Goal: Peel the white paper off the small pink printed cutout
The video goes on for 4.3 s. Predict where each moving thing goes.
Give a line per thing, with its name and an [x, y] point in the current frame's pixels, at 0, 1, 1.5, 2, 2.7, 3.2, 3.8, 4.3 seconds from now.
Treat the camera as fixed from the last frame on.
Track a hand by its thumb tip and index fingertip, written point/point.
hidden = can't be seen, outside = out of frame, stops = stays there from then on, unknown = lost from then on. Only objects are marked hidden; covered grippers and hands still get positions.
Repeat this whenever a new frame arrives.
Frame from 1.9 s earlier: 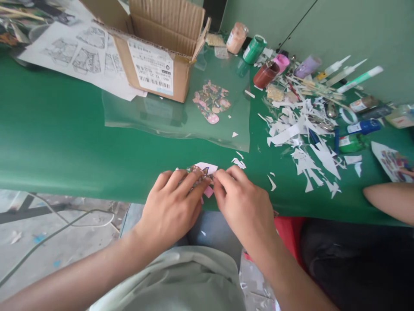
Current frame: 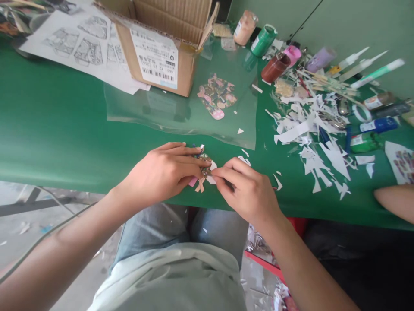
thin craft knife: [230, 184] [247, 171] [248, 169] [249, 172] [245, 187] [252, 178] [235, 176] [234, 177]
left hand: [195, 171]/[203, 180] [196, 172]/[206, 181] [197, 173]/[207, 181] [196, 173]/[206, 181] [199, 174]/[209, 178] [196, 170]/[207, 173] [198, 173]/[213, 167] [199, 174]/[212, 167]
right hand: [219, 175]/[213, 178] [224, 172]/[217, 177] [226, 171]/[216, 175] [227, 173]/[219, 176] [219, 189]/[213, 176] [240, 174]/[239, 165] [224, 166]/[214, 166] [223, 166]/[214, 167]

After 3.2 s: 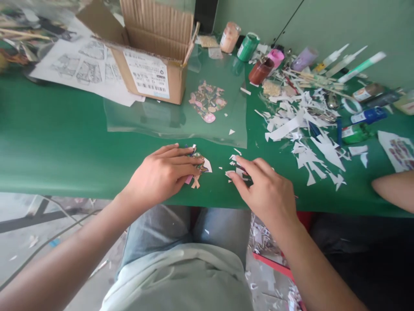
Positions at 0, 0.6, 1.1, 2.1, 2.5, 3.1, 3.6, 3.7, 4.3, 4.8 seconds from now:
pink printed paper cutout: [197, 167] [199, 168] [199, 168] [200, 168] [199, 168] [202, 173] [205, 178] [205, 178] [202, 165] [208, 169]
thin craft knife: [245, 175] [228, 175] [228, 175] [241, 170] [239, 173] [243, 175] [246, 180] [246, 180] [236, 173] hidden
left hand: [191, 171]/[202, 173] [193, 174]/[207, 168] [194, 174]/[206, 167] [195, 174]/[206, 167] [196, 174]/[206, 168] [196, 179]/[207, 171] [197, 182]/[207, 173] [197, 183]/[208, 174] [196, 167]/[209, 172] [205, 177]/[213, 166]
right hand: [233, 172]/[232, 163] [217, 165]/[209, 167] [217, 165]/[209, 167] [221, 166]/[211, 166] [222, 168]/[214, 169] [222, 168]/[217, 171] [224, 173]/[217, 171] [226, 173]/[219, 172] [224, 163]/[217, 166] [218, 159]/[212, 161]

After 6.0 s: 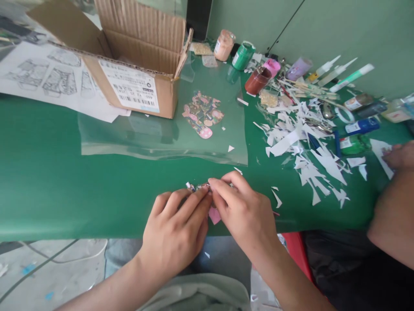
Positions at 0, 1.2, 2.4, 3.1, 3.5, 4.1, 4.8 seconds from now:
thin craft knife: hidden [240, 201] [242, 200] [240, 201] [241, 201] [249, 210] hidden
right hand: [216, 187]/[209, 184] [223, 188]/[213, 189] [221, 189]/[213, 188] [222, 189]/[213, 189] [221, 191]/[214, 190] [223, 194]/[216, 190] [222, 199]/[218, 191]

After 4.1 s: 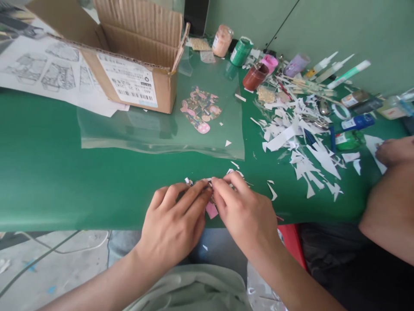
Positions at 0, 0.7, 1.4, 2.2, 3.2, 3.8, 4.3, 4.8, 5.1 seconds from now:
pink printed paper cutout: [209, 197] [208, 196] [202, 192] [215, 195] [214, 195] [215, 197] [217, 197] [210, 195] [210, 193]
thin craft knife: [245, 201] hidden hidden hidden [247, 198] [251, 200] [252, 185] [247, 169] [246, 168]
left hand: [202, 204]/[212, 190] [203, 205]/[212, 192] [191, 194]/[212, 189] [205, 203]/[216, 190] [206, 203]/[213, 194] [207, 203]/[212, 195] [213, 201]/[212, 194] [207, 201]/[215, 191] [203, 200]/[214, 192]
right hand: [219, 187]/[213, 182] [218, 191]/[215, 184] [225, 188]/[218, 188] [225, 182]/[214, 179] [222, 186]/[213, 183] [226, 187]/[218, 185] [227, 184]/[220, 185] [228, 177]/[221, 180] [232, 167]/[224, 166]

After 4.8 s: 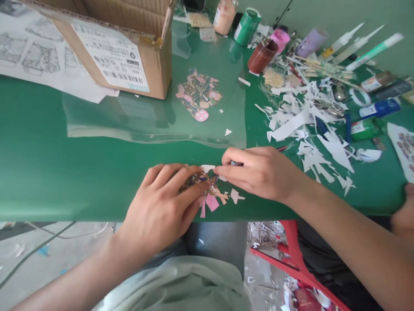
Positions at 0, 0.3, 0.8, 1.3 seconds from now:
pink printed paper cutout: [206, 188] [205, 187] [203, 190] [147, 145]
thin craft knife: [246, 161] [246, 160] [258, 155] [220, 209]
left hand: [201, 195]/[210, 185] [198, 194]/[210, 186] [192, 192]/[192, 179] [151, 148]/[134, 139]
right hand: [226, 169]/[218, 173] [230, 158]/[222, 158] [254, 152]/[247, 145] [187, 205]/[176, 183]

